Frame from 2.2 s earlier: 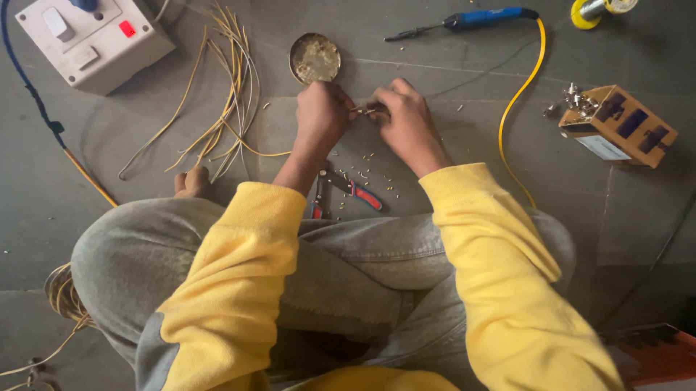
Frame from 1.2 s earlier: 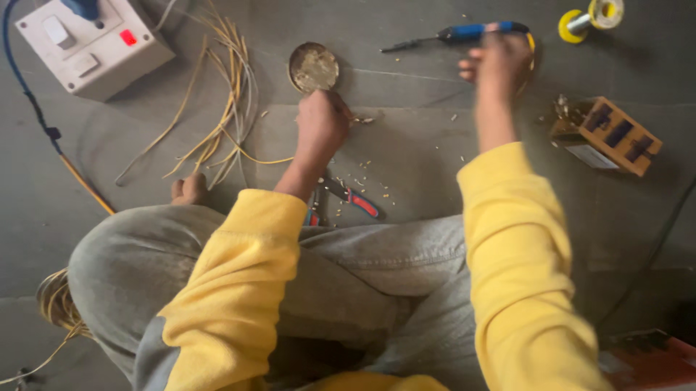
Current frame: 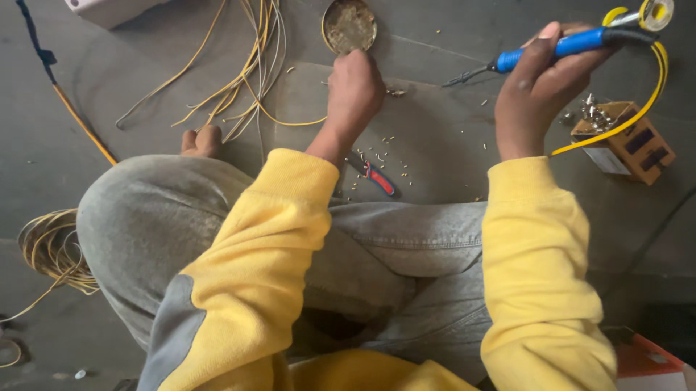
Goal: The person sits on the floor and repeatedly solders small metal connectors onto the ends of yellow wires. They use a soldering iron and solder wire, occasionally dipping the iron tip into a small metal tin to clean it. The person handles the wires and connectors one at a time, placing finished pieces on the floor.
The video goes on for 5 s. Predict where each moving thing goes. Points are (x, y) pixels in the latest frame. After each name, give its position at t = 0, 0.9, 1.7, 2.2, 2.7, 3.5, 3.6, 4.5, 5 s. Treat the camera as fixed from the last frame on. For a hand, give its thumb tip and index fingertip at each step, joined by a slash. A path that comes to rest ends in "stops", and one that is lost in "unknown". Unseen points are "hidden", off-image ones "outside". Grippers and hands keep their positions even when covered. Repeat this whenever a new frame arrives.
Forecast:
blue soldering iron: (520, 59) (515, 58) (455, 62) (444, 72) (443, 73) (517, 51) (515, 51) (448, 65) (440, 71)
right hand: (551, 33)/(586, 21) (554, 24)/(577, 16) (478, 34)/(492, 41) (460, 48)/(475, 52) (458, 54)/(474, 57) (555, 24)/(601, 1) (552, 19)/(593, 1) (472, 39)/(485, 42) (459, 45)/(475, 47)

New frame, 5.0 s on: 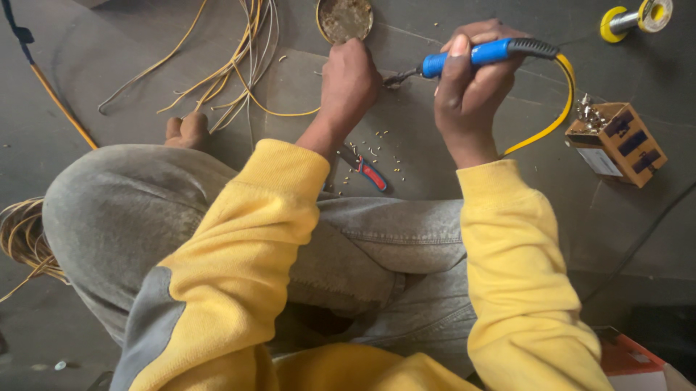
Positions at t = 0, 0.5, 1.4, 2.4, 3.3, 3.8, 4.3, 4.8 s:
blue soldering iron: (439, 65) (432, 70) (440, 67) (523, 44) (526, 42) (535, 17) (439, 47) (420, 54)
right hand: (459, 40)/(475, 43) (446, 50)/(460, 57) (457, 47)/(474, 48) (563, 22)/(629, 3) (576, 13)/outside (576, 17)/outside (422, 61)/(419, 50) (400, 80)/(400, 64)

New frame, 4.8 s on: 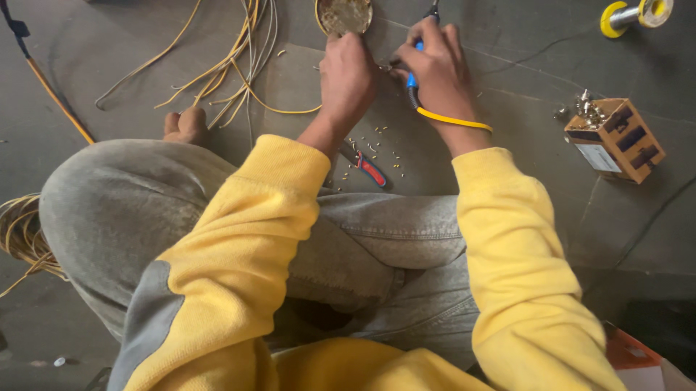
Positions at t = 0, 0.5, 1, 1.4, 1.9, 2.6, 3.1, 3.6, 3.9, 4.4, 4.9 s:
blue soldering iron: (419, 49) (418, 51) (419, 52) (415, 52) (488, 35) (449, 64) (447, 74) (446, 71) (445, 72) (443, 73) (537, 46)
left hand: (366, 54)/(358, 51) (372, 50)/(371, 57) (366, 53)/(365, 61) (365, 56)/(362, 65) (363, 56)/(358, 54) (364, 57)/(359, 57) (364, 52)/(358, 55) (363, 55)/(358, 57) (363, 56)/(359, 58) (362, 55)/(358, 53) (363, 54)/(360, 50)
right hand: (399, 75)/(399, 59) (399, 77)/(401, 64) (396, 79)/(400, 64) (395, 80)/(399, 65) (463, 14)/(464, 10) (463, 51)/(473, 50) (444, 65)/(451, 66) (442, 64)/(452, 61) (439, 66)/(451, 64) (434, 63)/(446, 63) (553, 38)/(555, 39)

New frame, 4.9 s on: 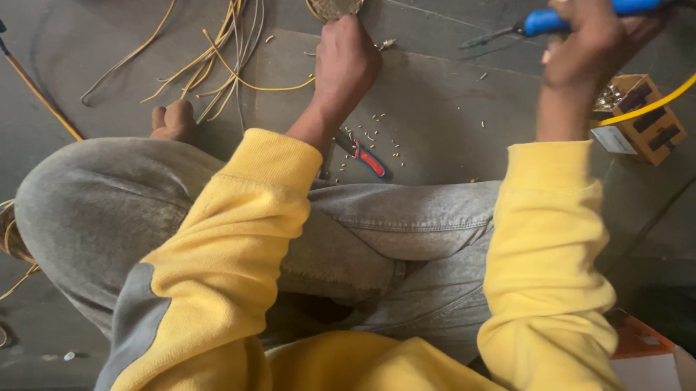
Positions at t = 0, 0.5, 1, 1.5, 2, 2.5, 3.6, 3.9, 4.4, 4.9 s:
blue soldering iron: (545, 22) (535, 28) (511, 27) (463, 32) (447, 48) (452, 45) outside outside hidden hidden
left hand: (360, 36)/(356, 32) (363, 37)/(357, 33) (363, 35)/(360, 36) (365, 35)/(362, 37) (364, 34)/(360, 33) (365, 33)/(361, 35) (365, 35)/(363, 39) (368, 38)/(364, 40) (372, 38)/(365, 39) (372, 42)/(365, 43)
right hand: (563, 12)/(565, 13) (561, 4)/outside (541, 8)/outside (484, 18)/(500, 11) (443, 44)/(454, 37) (457, 42)/(465, 37) outside outside (405, 49)/(401, 27) (402, 54)/(399, 31)

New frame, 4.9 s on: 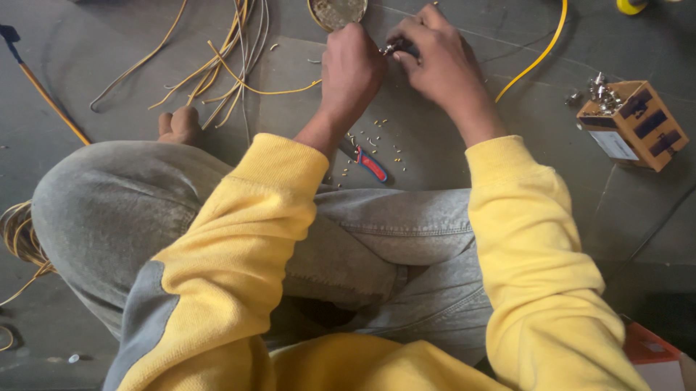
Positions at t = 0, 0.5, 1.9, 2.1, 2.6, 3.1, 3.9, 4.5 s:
short yellow wire: hidden hidden hidden hidden hidden hidden outside (505, 343)
left hand: (370, 46)/(362, 47) (375, 46)/(366, 48) outside outside (233, 15)/outside (207, 39)/(198, 30) outside (551, 322)/(531, 307)
right hand: (398, 58)/(395, 35) (399, 59)/(397, 37) outside (478, 48)/(478, 33) (436, 96)/(437, 85) (435, 115)/(436, 107) outside (555, 308)/(563, 302)

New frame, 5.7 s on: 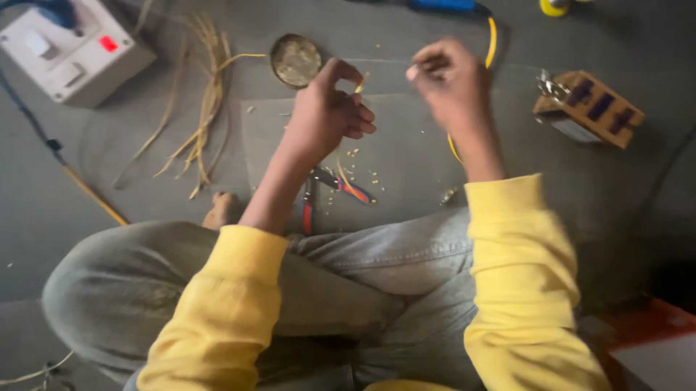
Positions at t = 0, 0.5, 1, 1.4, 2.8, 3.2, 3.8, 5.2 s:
blue soldering iron: (431, 3) hidden hidden hidden hidden hidden (437, 85) (419, 70)
short yellow wire: (340, 147) (329, 152) (326, 160) (329, 162) (327, 173) (329, 176) stops
left hand: (352, 99)/(358, 85) (332, 76)/(337, 82) (341, 96)/(343, 90) (356, 97)/(353, 97) (352, 94)/(357, 91) (357, 98)/(359, 96) (355, 86)/(356, 84) (351, 82)/(349, 81)
right hand: (414, 72)/(424, 63) (377, 96)/(379, 84) (380, 101)/(379, 90) (382, 100)/(377, 91) (452, 28)/(445, 40) unknown

